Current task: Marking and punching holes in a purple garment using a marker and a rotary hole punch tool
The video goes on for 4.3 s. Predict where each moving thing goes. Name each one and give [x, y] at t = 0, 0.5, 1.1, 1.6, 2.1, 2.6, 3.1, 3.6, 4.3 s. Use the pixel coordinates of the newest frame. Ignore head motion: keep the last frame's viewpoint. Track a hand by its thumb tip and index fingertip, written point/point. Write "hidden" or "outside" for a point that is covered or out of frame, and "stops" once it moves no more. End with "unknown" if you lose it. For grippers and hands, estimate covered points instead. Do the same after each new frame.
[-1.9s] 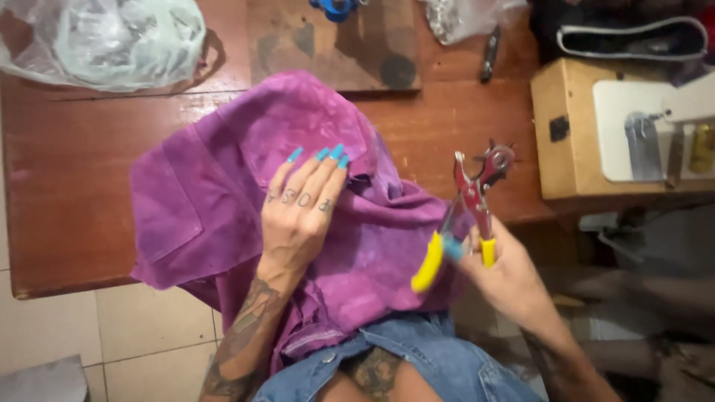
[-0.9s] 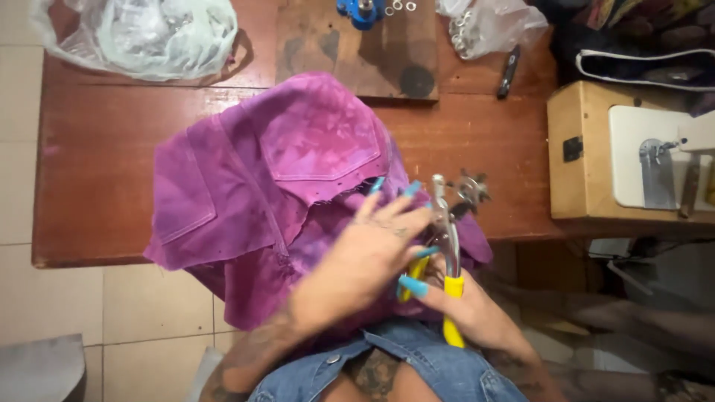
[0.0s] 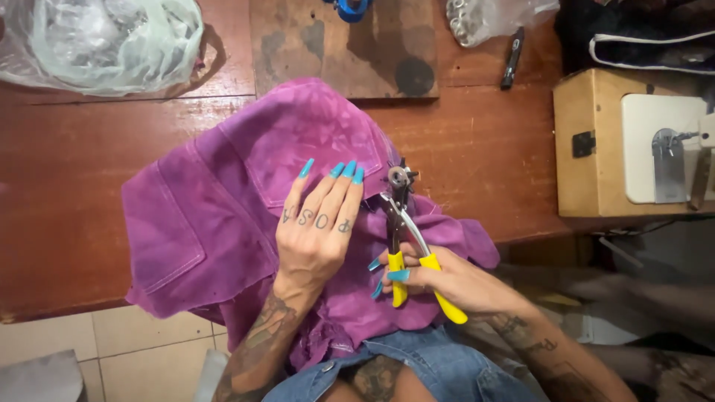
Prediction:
purple tie-dye garment: [290, 214] [289, 211] [290, 212] [289, 214] [290, 217] [293, 229] stops
rotary hole punch with yellow handles: [402, 229] [400, 227] [399, 228] [397, 228] [399, 228] [406, 238] [416, 242] [411, 246] [420, 242]
left hand: [353, 192]/[362, 177] [349, 193]/[359, 177] [348, 194]/[360, 176] [349, 194]/[360, 178] [351, 195]/[359, 179] [416, 256]/[402, 236] [435, 230]/[426, 247] [431, 285]/[435, 285] [401, 246]/[420, 238]
right hand: [396, 279]/[387, 278] [392, 270]/[391, 277] [393, 271]/[395, 283] [388, 273]/[391, 285] [392, 271]/[394, 287] [404, 271]/[411, 288] [402, 308]/[412, 302] [392, 315]/[395, 300] [408, 307]/[398, 302]

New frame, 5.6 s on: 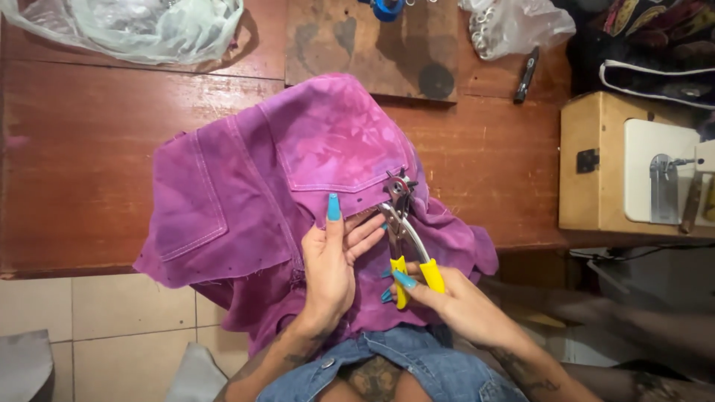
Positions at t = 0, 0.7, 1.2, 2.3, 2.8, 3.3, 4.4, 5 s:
rotary hole punch with yellow handles: [402, 232] [402, 233] [412, 234] [419, 242] [391, 242] [387, 242] [388, 243] [398, 240]
left hand: [335, 209]/[364, 215] [335, 210]/[368, 213] [436, 267]/[449, 259] [394, 234]/[424, 225] [330, 215]/[356, 222] [330, 215]/[350, 231] [332, 219]/[345, 243] [434, 264]/[419, 281]
right hand: [400, 282]/[396, 305] [402, 281]/[402, 297] [397, 305]/[392, 285] [404, 299]/[390, 300] [391, 291]/[379, 298] [385, 285]/[374, 292] [379, 288]/[392, 304] [379, 320]/[388, 323]

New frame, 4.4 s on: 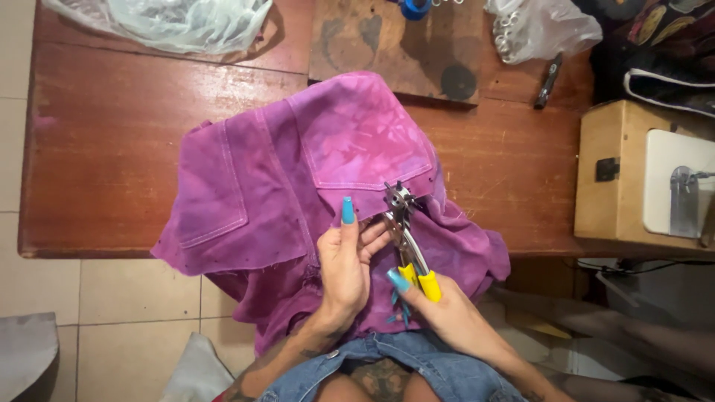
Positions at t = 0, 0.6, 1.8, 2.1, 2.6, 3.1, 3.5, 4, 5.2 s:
purple tie-dye garment: [327, 208] [330, 202] [321, 221] [319, 219] [316, 223] [314, 224] stops
rotary hole punch with yellow handles: [404, 240] [417, 237] [397, 249] [403, 247] [418, 245] [396, 251] stops
left hand: [351, 213]/[363, 238] [455, 261]/[438, 278] [343, 221]/[354, 238] [341, 219]/[359, 230] [350, 215]/[367, 217] [356, 224]/[365, 236] [344, 221]/[358, 240] [348, 223]/[358, 247] [349, 225]/[362, 241]
right hand: [394, 284]/[406, 301] [393, 316]/[402, 319] [402, 295]/[400, 308] [406, 295]/[411, 312] [421, 296]/[412, 299] [406, 300]/[406, 316] [406, 296]/[409, 310] [399, 293]/[405, 312] [393, 289]/[411, 305]

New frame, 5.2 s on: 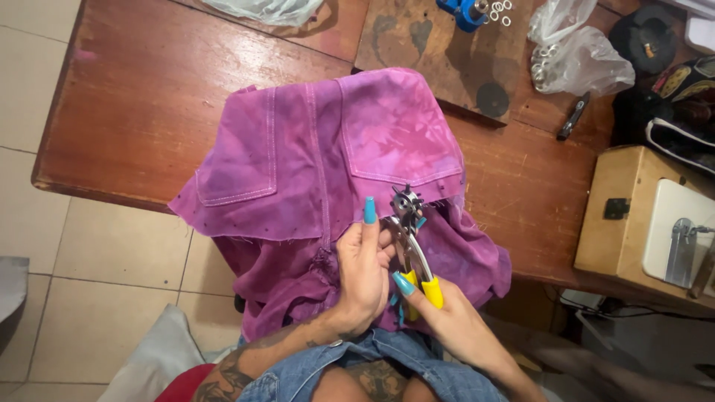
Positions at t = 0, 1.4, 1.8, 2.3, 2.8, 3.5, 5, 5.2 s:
purple tie-dye garment: [341, 204] [345, 198] [338, 207] [337, 220] [336, 219] [335, 218] [334, 211] [334, 211]
rotary hole punch with yellow handles: [410, 246] [431, 236] [411, 246] [424, 257] [406, 261] [404, 253] stops
left hand: [374, 216]/[383, 235] [449, 241]/[451, 244] [352, 236]/[373, 218] [354, 228]/[376, 224] [349, 230]/[363, 235] [345, 229]/[356, 240] [429, 258]/[424, 282] [426, 256]/[420, 282]
right hand: [404, 287]/[417, 306] [407, 307]/[404, 297] [407, 305]/[398, 307] [419, 301]/[422, 317] [410, 313]/[399, 300] [404, 299]/[397, 315] [388, 330]/[397, 322] [388, 326]/[385, 312]

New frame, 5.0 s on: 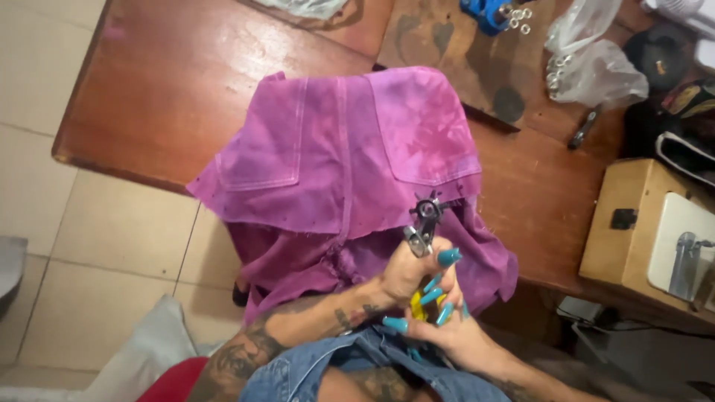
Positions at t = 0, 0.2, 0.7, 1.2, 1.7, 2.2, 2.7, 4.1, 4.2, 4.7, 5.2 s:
rotary hole punch with yellow handles: [422, 252] [421, 248] [428, 239] [404, 260] [400, 254] [395, 254] [398, 258] [414, 259] [416, 253] [393, 266] [390, 260]
left hand: [447, 252]/[439, 276] [445, 250]/[434, 276] [364, 246]/[379, 240] [345, 234]/[366, 223] [341, 235]/[361, 219] [339, 233]/[359, 220] [369, 252]/[411, 247] [341, 254]/[385, 236] [334, 239]/[374, 231] [336, 241]/[370, 230] [338, 242]/[357, 230]
right hand: [398, 323]/[407, 316] [399, 319]/[395, 306] [422, 298]/[421, 308] [412, 310]/[415, 322] [406, 305]/[414, 319] [400, 303]/[404, 321] [392, 319]/[401, 306] [409, 312]/[410, 323] [411, 309]/[407, 317] [403, 317]/[391, 307] [401, 307]/[404, 314]

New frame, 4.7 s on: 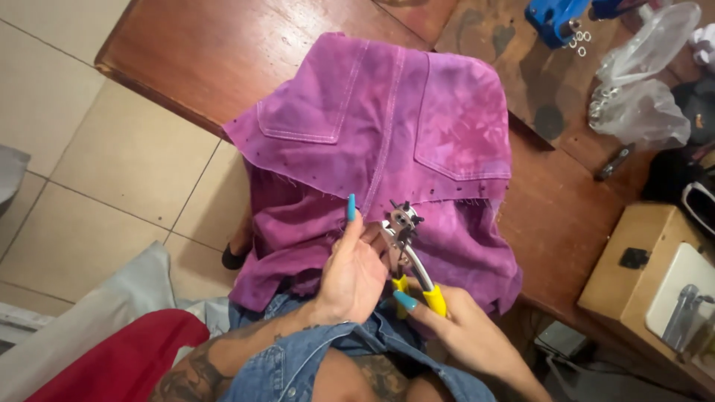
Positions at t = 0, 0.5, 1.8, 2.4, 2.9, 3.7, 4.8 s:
purple tie-dye garment: [378, 188] [376, 187] [380, 191] [380, 191] [404, 192] [418, 202] [413, 192]
rotary hole punch with yellow handles: [407, 255] [405, 247] [403, 264] [448, 269] [613, 270] [577, 233] [609, 232]
left hand: [359, 215]/[395, 213] [359, 217]/[381, 210] [431, 298]/[420, 304] [433, 297]/[442, 283] [392, 219]/[388, 195] [473, 221]/[514, 185] [449, 263]/[511, 198]
right hand: [407, 306]/[395, 294] [408, 295]/[407, 304] [373, 316]/[387, 277] [446, 326]/[416, 310] [576, 293]/[564, 282] [552, 248]/[606, 248] [560, 21]/[567, 52]

